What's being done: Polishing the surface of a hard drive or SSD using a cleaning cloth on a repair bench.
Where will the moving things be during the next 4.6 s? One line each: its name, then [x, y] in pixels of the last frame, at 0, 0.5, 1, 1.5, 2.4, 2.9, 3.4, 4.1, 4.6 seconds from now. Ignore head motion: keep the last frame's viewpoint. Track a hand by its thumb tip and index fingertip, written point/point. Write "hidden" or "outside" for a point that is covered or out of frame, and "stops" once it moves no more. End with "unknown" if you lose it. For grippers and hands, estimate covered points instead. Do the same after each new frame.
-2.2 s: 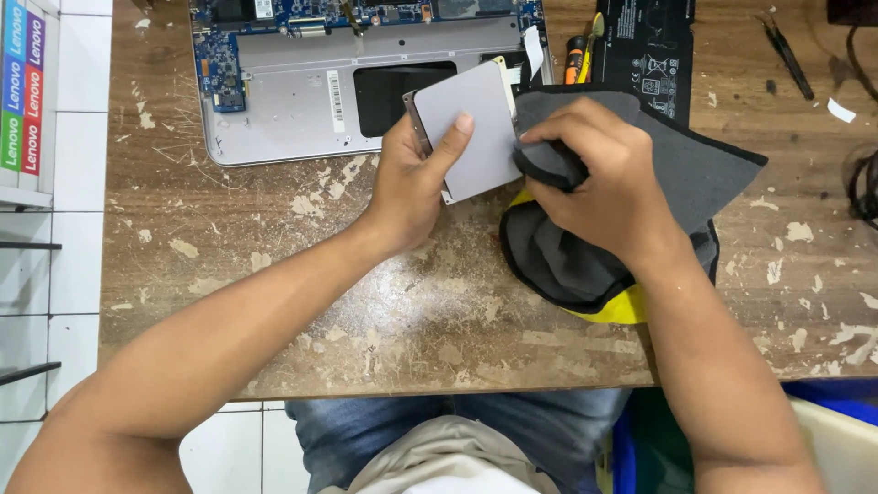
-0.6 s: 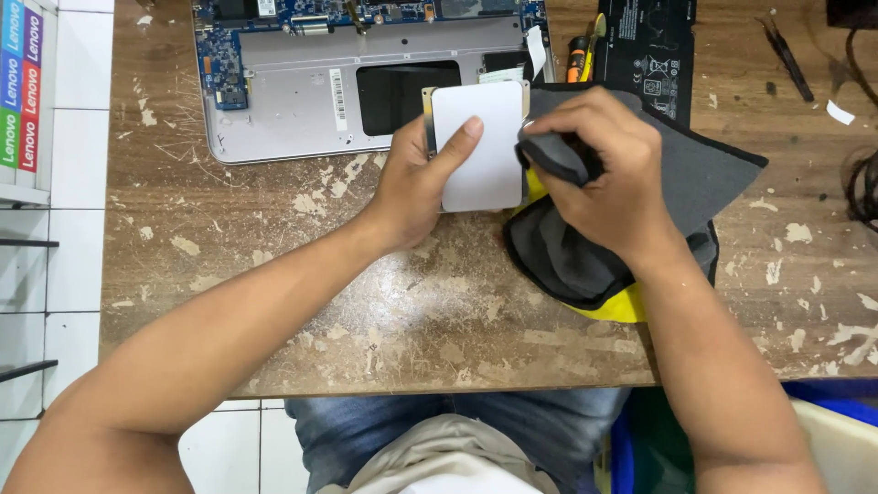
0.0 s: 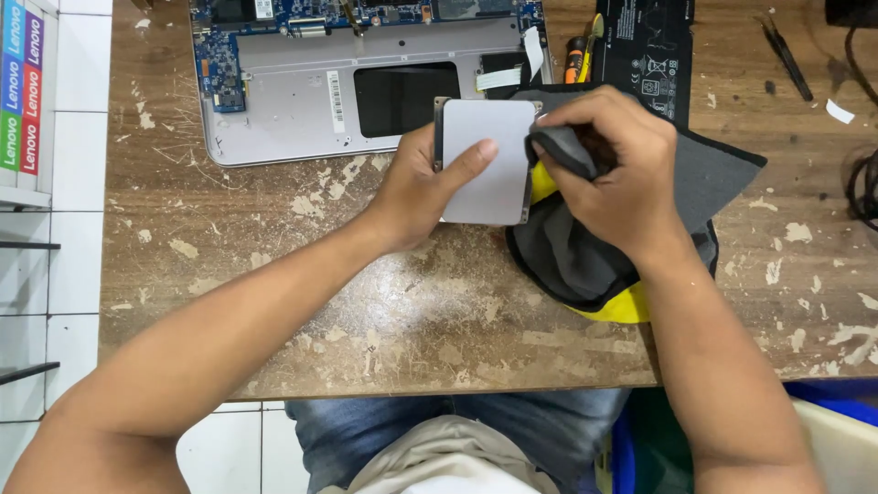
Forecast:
silver rectangular plate (drive or touchpad): [486, 161] [473, 155] [465, 148] [481, 168] [484, 187] [486, 185] [478, 237] [480, 240] [486, 231]
left hand: [487, 144]/[495, 143] [502, 166]/[487, 126] [500, 158]/[481, 121] [513, 184]/[497, 141] [510, 206]/[507, 165] [505, 205]/[505, 159] [508, 257]/[508, 241] [512, 257]/[500, 246] [514, 242]/[510, 233]
right hand: [540, 142]/[541, 131] [528, 158]/[531, 140] [517, 187]/[518, 173] [540, 150]/[543, 133] [538, 152]/[537, 130] [561, 129]/[558, 110] [515, 186]/[504, 162] [515, 209]/[512, 184] [543, 224]/[537, 208]

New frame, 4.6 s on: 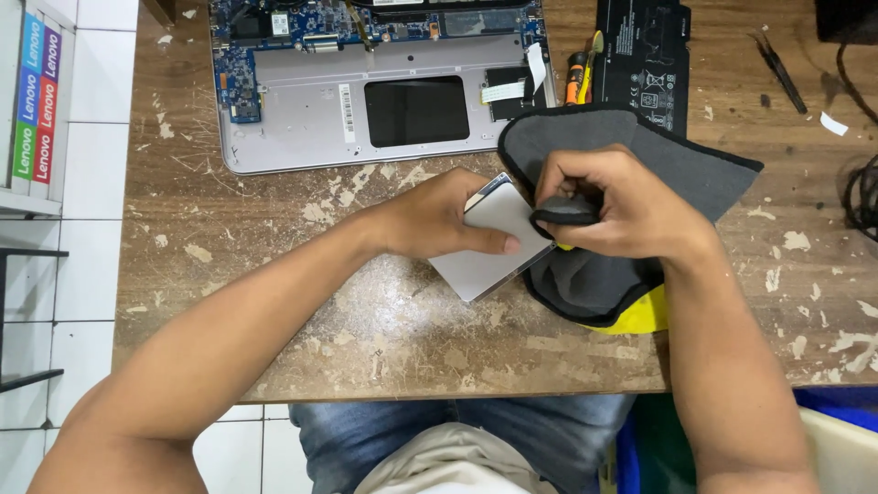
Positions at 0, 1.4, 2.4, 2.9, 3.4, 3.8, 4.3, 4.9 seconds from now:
silver rectangular plate (drive or touchpad): [491, 236] [489, 227] [486, 200] [480, 190] [468, 172] [464, 168] [465, 166] [482, 190]
left hand: [519, 247]/[514, 238] [514, 234]/[524, 217] [510, 197]/[502, 190] [508, 171]/[496, 176] [467, 110]/[472, 148] [451, 100]/[462, 141] [467, 120]/[466, 140] [509, 189]/[496, 163]
right hand: [546, 229]/[540, 214] [549, 216]/[542, 196] [562, 179]/[555, 159] [545, 167]/[542, 153] [516, 190]/[510, 198] [507, 205]/[512, 218] [525, 202]/[525, 226] [595, 168]/[562, 172]

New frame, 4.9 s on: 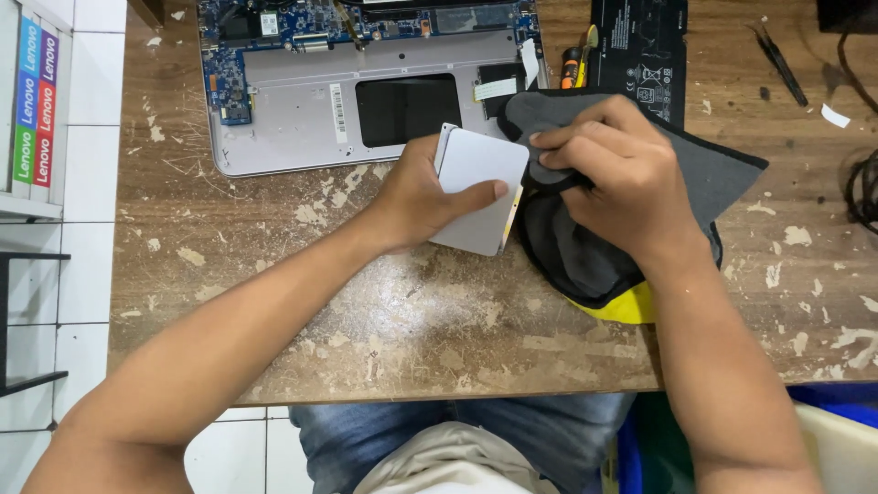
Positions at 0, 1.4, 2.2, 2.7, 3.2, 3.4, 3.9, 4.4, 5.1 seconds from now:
silver rectangular plate (drive or touchpad): [477, 188] [456, 161] [453, 157] [473, 170] [484, 197] [486, 206] [494, 202] [504, 219] [501, 222]
left hand: [504, 187]/[491, 160] [474, 136]/[461, 128] [466, 130]/[457, 125] [474, 135]/[460, 163] [496, 166]/[477, 192] [496, 171]/[474, 195] [464, 147]/[504, 148] [493, 182]/[511, 147] [500, 193]/[515, 145]
right hand: [591, 164]/[558, 169] [544, 201]/[533, 197] [532, 229]/[525, 228] [512, 209]/[502, 195] [527, 156]/[523, 145] [511, 166]/[512, 165] [544, 158]/[523, 150] [525, 159]/[524, 158] [527, 162]/[517, 160]

